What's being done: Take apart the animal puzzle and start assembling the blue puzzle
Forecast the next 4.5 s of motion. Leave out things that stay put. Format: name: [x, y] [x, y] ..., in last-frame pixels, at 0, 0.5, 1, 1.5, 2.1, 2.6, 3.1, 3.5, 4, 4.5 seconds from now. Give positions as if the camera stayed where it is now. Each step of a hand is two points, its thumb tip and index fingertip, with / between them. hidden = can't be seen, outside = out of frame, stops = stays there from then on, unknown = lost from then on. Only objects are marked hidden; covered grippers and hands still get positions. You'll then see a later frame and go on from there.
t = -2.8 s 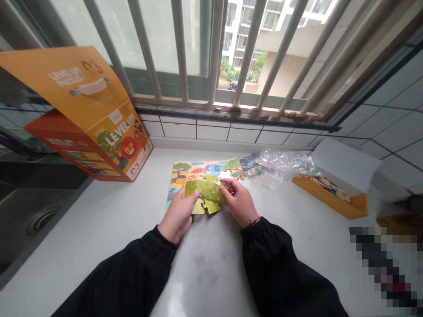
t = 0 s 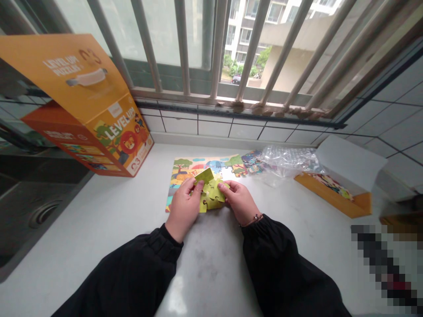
bunch of green-backed puzzle pieces: [210, 190] [207, 190] [214, 194] [209, 200] [206, 190] [209, 205] [206, 200] [188, 190] [206, 198] [190, 191]
left hand: [205, 182]/[203, 191] [191, 175]/[194, 181] [210, 183]/[216, 194] [198, 183]/[209, 180] [211, 183]/[216, 181] [218, 202]/[220, 195] unknown
right hand: [218, 184]/[218, 188] [217, 186]/[217, 191] [222, 182]/[220, 186] [206, 196]/[208, 196] [213, 192]/[213, 173] [199, 215]/[195, 189] [199, 217]/[198, 186] [210, 215]/[209, 195] [202, 203]/[204, 195] [213, 183]/[215, 175]

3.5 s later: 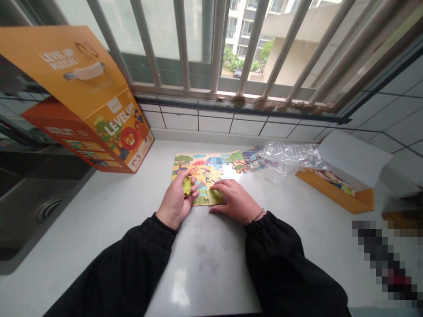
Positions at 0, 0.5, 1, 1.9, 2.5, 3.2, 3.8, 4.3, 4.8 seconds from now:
animal jigsaw puzzle: [201, 176] [201, 176] [201, 176] [201, 176] [186, 174] [182, 172] stops
bunch of green-backed puzzle pieces: [188, 186] [206, 193] [190, 186] [196, 191] [200, 194] [202, 189] [197, 190] [196, 191] [193, 189]
puzzle section with green tree: [237, 159] [237, 159] [237, 159] [236, 159] [228, 163] [230, 170] [235, 174] [201, 184] [200, 184]
left hand: [193, 170]/[190, 174] [209, 176]/[211, 180] [191, 169]/[191, 174] unknown
right hand: [210, 211]/[210, 191] [202, 199]/[204, 191] [214, 179]/[215, 172] [237, 169]/[242, 162] [222, 177]/[225, 169] [230, 177]/[234, 176] [236, 175]/[241, 166] [215, 194]/[207, 195] [213, 189]/[209, 192]

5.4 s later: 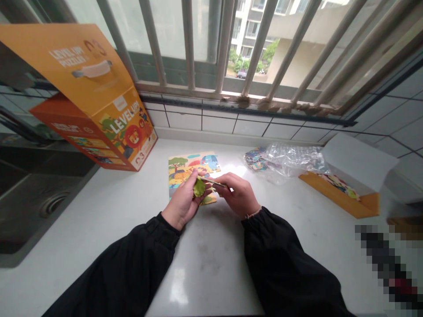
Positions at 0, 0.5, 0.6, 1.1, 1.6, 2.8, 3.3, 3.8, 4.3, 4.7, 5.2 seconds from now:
animal jigsaw puzzle: [187, 171] [187, 171] [187, 171] [187, 171] [187, 171] [187, 171] [187, 171] [192, 175] [194, 180] [193, 179] [190, 183]
bunch of green-backed puzzle pieces: [199, 188] [197, 186] [197, 187] [195, 182] [202, 187] [206, 190] [224, 185] [240, 174] [238, 179] [237, 180] [231, 186]
puzzle section with green tree: [217, 184] [215, 186] [212, 180] [222, 176] hidden hidden hidden hidden hidden hidden hidden
puzzle section with blue elephant: hidden hidden hidden hidden hidden hidden hidden [212, 164] [216, 171] [216, 170] [219, 173]
left hand: [198, 169]/[203, 173] [195, 166]/[201, 170] [195, 166]/[202, 168] [200, 171]/[198, 166] [200, 170]/[207, 173] [212, 183]/[215, 184] [213, 179]/[222, 189] [209, 196]/[209, 181] [214, 198]/[213, 191] [215, 199]/[214, 181] [217, 200]/[217, 182]
right hand: [215, 187]/[212, 186] [217, 186]/[213, 184] [218, 184]/[216, 181] [220, 178]/[222, 180] [215, 187]/[206, 184] [196, 213]/[201, 177] [213, 190]/[217, 175] [229, 172]/[236, 169] [232, 167]/[233, 172] [237, 164]/[234, 169] [224, 173]/[220, 172]

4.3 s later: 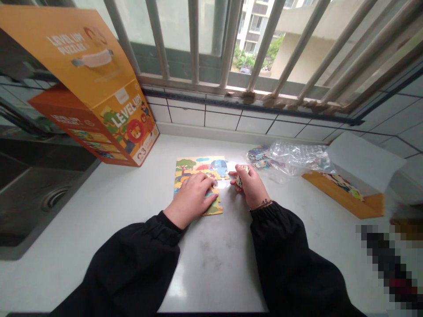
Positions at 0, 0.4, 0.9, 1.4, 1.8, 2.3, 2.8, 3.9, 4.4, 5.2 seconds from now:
animal jigsaw puzzle: [197, 176] [196, 175] [193, 180] [191, 179] [187, 178] [179, 187] [198, 201] stops
bunch of green-backed puzzle pieces: [241, 176] [240, 177] [234, 183] [236, 182] [237, 181] [234, 188] [240, 174] [222, 179] [245, 170] [232, 177]
puzzle section with blue elephant: [219, 167] [219, 166] [222, 170] [221, 170] [218, 164] [214, 176] [215, 172] [243, 174] [243, 174] [213, 180]
left hand: [216, 195]/[216, 188] [217, 196]/[216, 178] [219, 197]/[220, 179] [217, 194]/[217, 178] [216, 188]/[212, 167] [218, 183]/[216, 171] [209, 173]/[213, 169] [213, 175]/[216, 173] [216, 181]/[221, 180] [219, 186]/[217, 180]
right hand: [235, 164]/[236, 169] [240, 161]/[237, 166] [227, 170]/[222, 169] [233, 168]/[223, 167] [237, 173]/[220, 166] [237, 183]/[214, 176] [245, 164]/[232, 161] [214, 183]/[220, 164] [236, 172]/[242, 164] [221, 180]/[222, 172]

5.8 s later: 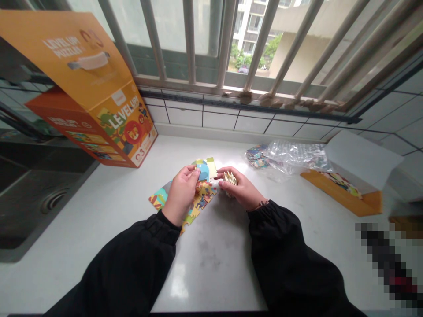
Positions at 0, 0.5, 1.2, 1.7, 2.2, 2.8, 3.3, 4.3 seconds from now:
bunch of green-backed puzzle pieces: [229, 179] [226, 182] [225, 187] [226, 185] [230, 182] [221, 190] [225, 181] [229, 176]
puzzle section with blue elephant: [206, 170] [206, 170] [200, 174] [178, 163] [208, 174] [190, 165] [207, 171] hidden
left hand: [202, 168]/[200, 168] [199, 169]/[199, 164] [198, 165]/[198, 166] [181, 163]/[180, 164] [200, 170]/[209, 171] [191, 164]/[190, 167] [212, 174]/[208, 170] [196, 175]/[193, 173]
right hand: [219, 182]/[219, 174] [215, 189]/[213, 177] [215, 196]/[209, 184] [216, 192]/[212, 183] [219, 189]/[213, 174] [213, 199]/[207, 186] [216, 184]/[216, 171] [219, 180]/[223, 170]

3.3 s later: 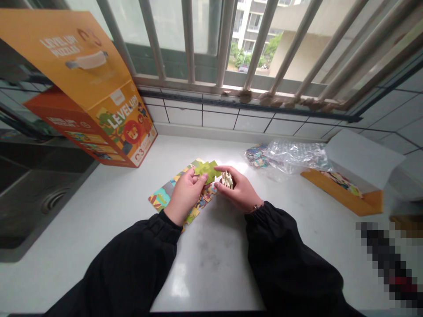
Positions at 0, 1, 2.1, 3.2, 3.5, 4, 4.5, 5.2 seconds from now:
animal jigsaw puzzle: [174, 188] [192, 198] [210, 207] [214, 215] stops
bunch of green-backed puzzle pieces: [225, 180] [229, 175] [221, 185] [221, 186] [221, 184] [225, 182] [228, 177] [233, 174]
puzzle strip with treetop: hidden hidden [200, 180] [199, 178] [202, 175] [191, 171] [212, 187] [210, 190]
left hand: [212, 174]/[208, 170] [195, 175]/[192, 173] [200, 176]/[196, 165] [206, 171]/[203, 172] [206, 168]/[202, 169] [195, 161]/[192, 161] [218, 185]/[221, 181] [218, 183]/[220, 177]
right hand: [215, 184]/[215, 170] [219, 180]/[222, 169] [215, 191]/[213, 178] [216, 193]/[212, 179] [216, 191]/[213, 177] [216, 186]/[217, 173] [218, 180]/[222, 166] [225, 173]/[224, 165]

